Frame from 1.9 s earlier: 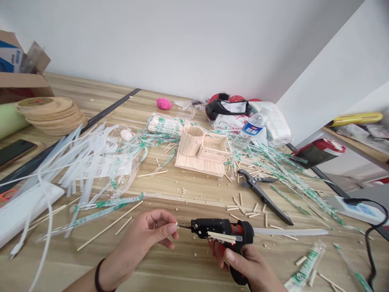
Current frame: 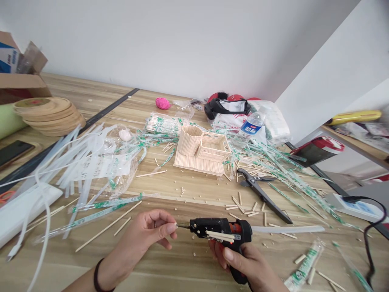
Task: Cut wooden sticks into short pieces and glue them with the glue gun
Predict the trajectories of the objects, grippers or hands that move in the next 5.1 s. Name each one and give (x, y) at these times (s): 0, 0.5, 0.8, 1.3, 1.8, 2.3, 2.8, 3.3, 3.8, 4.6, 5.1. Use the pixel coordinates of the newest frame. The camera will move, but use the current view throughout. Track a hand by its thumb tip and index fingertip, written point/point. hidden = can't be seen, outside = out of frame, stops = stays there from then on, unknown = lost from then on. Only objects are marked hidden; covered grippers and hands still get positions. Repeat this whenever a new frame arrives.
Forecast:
black hot glue gun: (229, 232) (229, 232) (255, 219) stops
tiny cut wooden piece: hidden hidden hidden hidden (202, 219) (185, 227) (182, 230) hidden hidden hidden hidden
left hand: (181, 223)/(176, 227) (179, 221)/(176, 225) (178, 220)/(174, 225) (180, 223)/(175, 225) (182, 226)/(178, 229) (182, 228)/(179, 232) (179, 228)/(179, 233) (180, 229)/(179, 236) (180, 230)/(178, 238) (177, 228)/(179, 233) (177, 226)/(179, 226)
right hand: (223, 248)/(225, 264) (223, 248)/(224, 264) (243, 225)/(245, 216) (263, 225)/(259, 211) (206, 219)/(202, 222) (187, 226)/(184, 232) (183, 229)/(180, 235) (182, 229)/(179, 234) (182, 229)/(180, 239) (182, 231)/(178, 230) (182, 231)/(177, 224)

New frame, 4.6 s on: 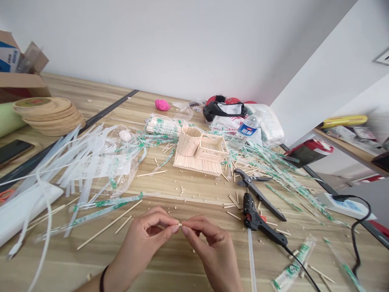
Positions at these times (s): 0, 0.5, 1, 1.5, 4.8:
left hand: (177, 224)/(180, 230) (177, 223)/(179, 223) (178, 225)/(180, 227) (180, 223)/(180, 223) (179, 222)/(177, 221)

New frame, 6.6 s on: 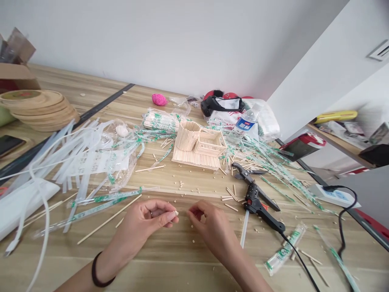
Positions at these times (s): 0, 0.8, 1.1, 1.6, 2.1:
tiny cut wooden piece: (188, 212) (183, 218) hidden hidden hidden
left hand: (177, 212)/(176, 213) (181, 219)/(180, 220) (180, 220)/(180, 220) (176, 217)/(181, 215) (178, 216)/(183, 211)
right hand: (190, 213)/(188, 218) (183, 218)/(183, 226) (183, 218)/(183, 227) (181, 218)/(178, 225) (181, 216)/(178, 223)

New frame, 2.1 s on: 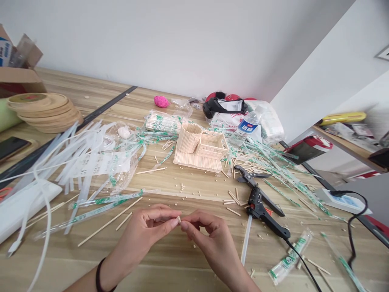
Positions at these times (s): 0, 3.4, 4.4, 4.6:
small glued wooden piece cluster: (179, 220) (177, 220) (172, 209) (175, 213)
left hand: (178, 220)/(184, 215) (177, 217)/(158, 215) (172, 205)/(153, 209) (176, 211)/(156, 213)

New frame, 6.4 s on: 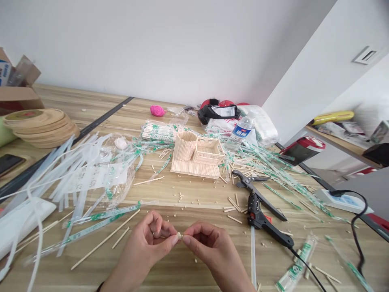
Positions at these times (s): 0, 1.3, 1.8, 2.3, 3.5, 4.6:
right hand: (181, 235)/(183, 241) (216, 195)/(208, 194) (223, 200)/(218, 202) (218, 192)/(220, 192) (182, 230)/(185, 239) (232, 218)/(225, 211)

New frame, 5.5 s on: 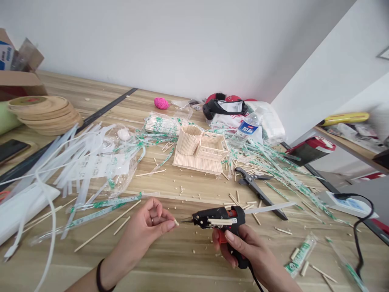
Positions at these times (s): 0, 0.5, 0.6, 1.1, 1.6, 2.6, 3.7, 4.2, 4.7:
black hot glue gun: (225, 221) (223, 224) (223, 224) (223, 224) (222, 224) (223, 224) (262, 212) stops
small glued wooden piece cluster: (176, 222) (179, 226) (179, 226) (179, 227) (179, 227) (179, 228) (178, 227) (161, 201) (160, 199)
left hand: (175, 220)/(158, 217) (177, 222)/(159, 219) (177, 222)/(159, 219) (177, 224)/(160, 221) (177, 225)/(160, 221) (178, 226)/(161, 221) (176, 223)/(157, 220) (161, 202)/(144, 203) (159, 200)/(143, 201)
right hand: (222, 229)/(215, 243) (220, 230)/(217, 244) (220, 230)/(218, 246) (219, 231)/(219, 246) (219, 232)/(220, 247) (219, 230)/(222, 246) (271, 214)/(269, 200) unknown

